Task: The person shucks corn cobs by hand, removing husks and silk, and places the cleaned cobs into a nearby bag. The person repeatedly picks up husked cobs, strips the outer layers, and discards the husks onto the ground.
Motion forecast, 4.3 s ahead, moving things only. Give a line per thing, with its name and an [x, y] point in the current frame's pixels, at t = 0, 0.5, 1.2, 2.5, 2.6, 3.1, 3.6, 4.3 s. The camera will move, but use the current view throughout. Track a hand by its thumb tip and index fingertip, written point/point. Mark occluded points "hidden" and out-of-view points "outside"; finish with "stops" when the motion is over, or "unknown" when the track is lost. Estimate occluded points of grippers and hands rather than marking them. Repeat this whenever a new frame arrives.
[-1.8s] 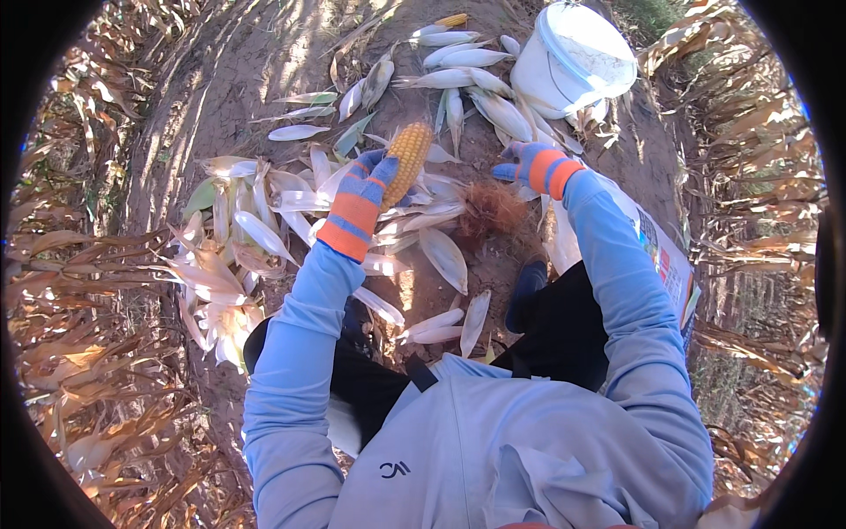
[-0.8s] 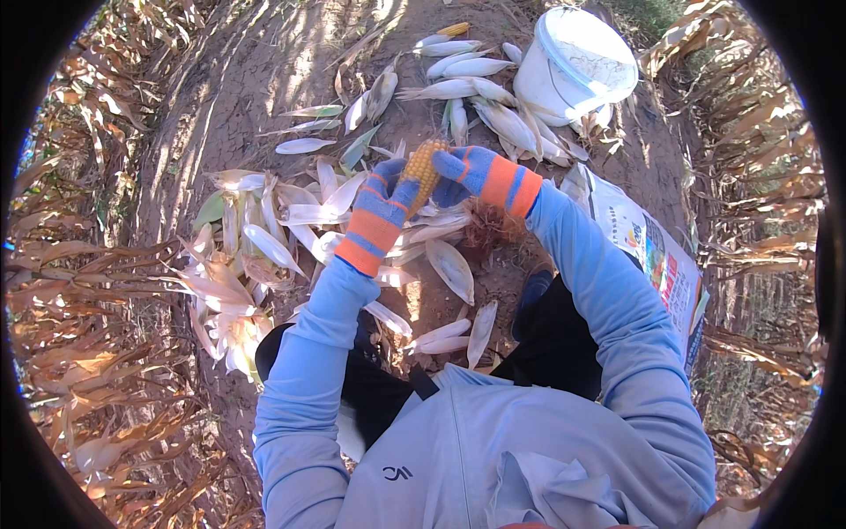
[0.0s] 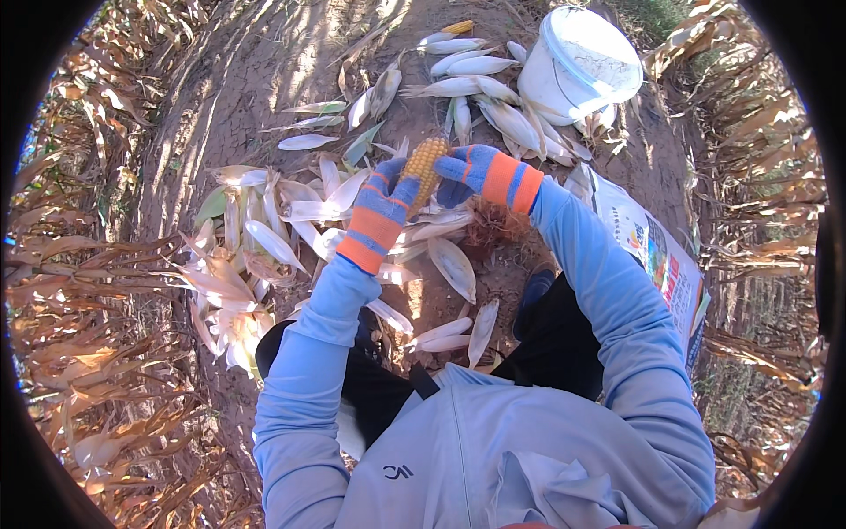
husked yellow corn cob: [422, 173] [422, 176] [412, 168] [420, 163] [412, 161] [397, 153] [401, 152] [426, 167]
left hand: [415, 178]/[408, 161] [406, 174]/[412, 168] [399, 165]/[407, 160] [405, 162]/[410, 155] [399, 160]/[408, 153] [373, 150]/[406, 145] [375, 149]/[408, 144] [406, 159]/[432, 158]
right hand: [435, 163]/[433, 174] [443, 174]/[443, 180] [516, 189]/[543, 194] [438, 209]/[444, 199] [446, 213]/[449, 206] [432, 206]/[432, 204] [505, 181]/[515, 173] [497, 164]/[509, 162]

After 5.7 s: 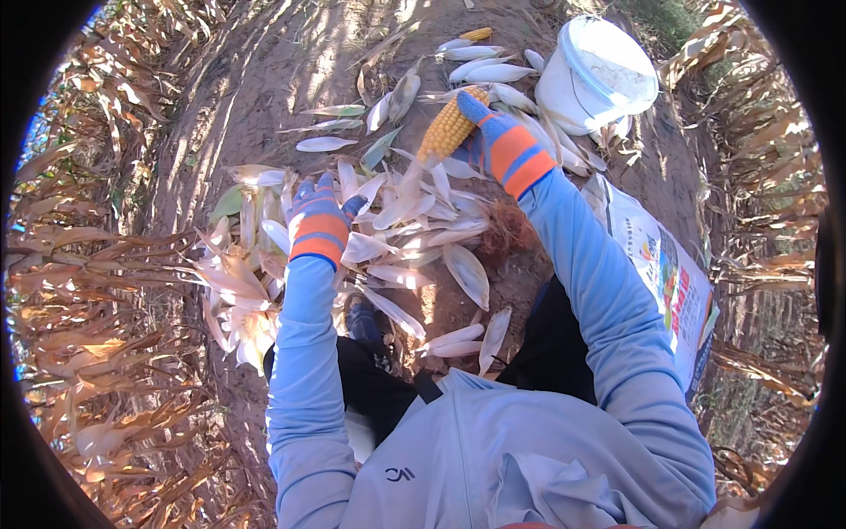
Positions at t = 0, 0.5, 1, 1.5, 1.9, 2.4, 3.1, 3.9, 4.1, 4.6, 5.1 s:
husked yellow corn cob: [451, 126] [408, 144] [393, 145] [390, 143] [397, 147] [392, 147] [357, 141] [390, 142] [396, 146] [406, 150] [419, 159]
left hand: [357, 198]/[335, 179] [407, 176]/[384, 147] [383, 171]/[386, 161] [378, 173]/[379, 159] [389, 177]/[379, 153] [376, 171]/[381, 162] [341, 166]/[354, 165] [368, 163]/[382, 161] [372, 166]/[390, 166] [375, 166]/[398, 168] [392, 173]/[410, 181]
right hand: [458, 97]/[445, 107] [418, 125]/[407, 133] [422, 113]/[407, 129] [426, 110]/[414, 118] [432, 113]/[432, 117] [432, 120]/[426, 122] [473, 138]/[479, 134] [539, 189]/[547, 180] [541, 184]/[549, 176] [531, 171]/[532, 159] [446, 142]/[450, 149]

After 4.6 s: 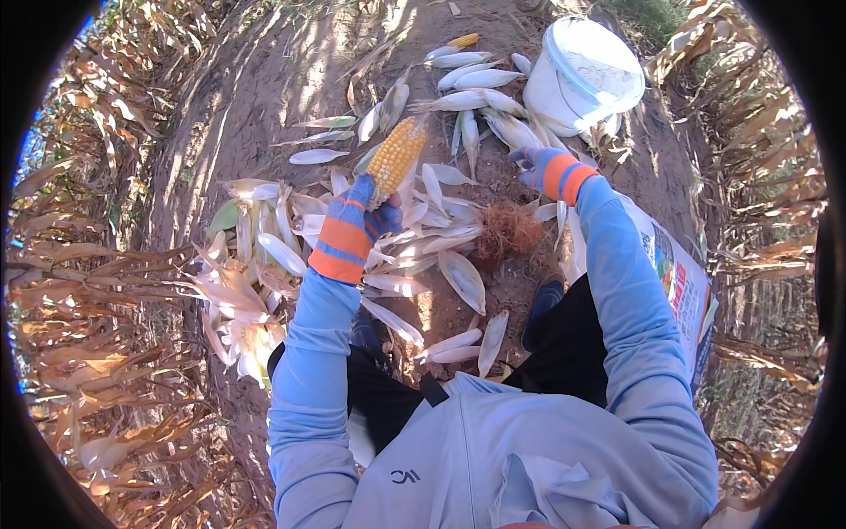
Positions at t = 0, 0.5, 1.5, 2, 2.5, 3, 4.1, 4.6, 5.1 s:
husked yellow corn cob: [394, 160] [407, 168] [395, 167] [389, 161] [398, 169] [378, 157] [379, 160] [385, 155] [424, 130]
left hand: [364, 178]/[387, 179] [381, 183]/[399, 190] [380, 189]/[381, 177] [364, 181]/[380, 186] [377, 186]/[386, 199] [343, 173]/[366, 183] [352, 173]/[377, 184] [356, 172]/[382, 183] [369, 186]/[376, 187]
right hand: [519, 175]/[520, 163] [433, 150]/[437, 157] [437, 143]/[436, 136] [434, 128]/[439, 133] [424, 141]/[437, 139] [427, 148]/[430, 138] [410, 136]/[419, 148] [433, 121]/[441, 114] [435, 112]/[429, 109]

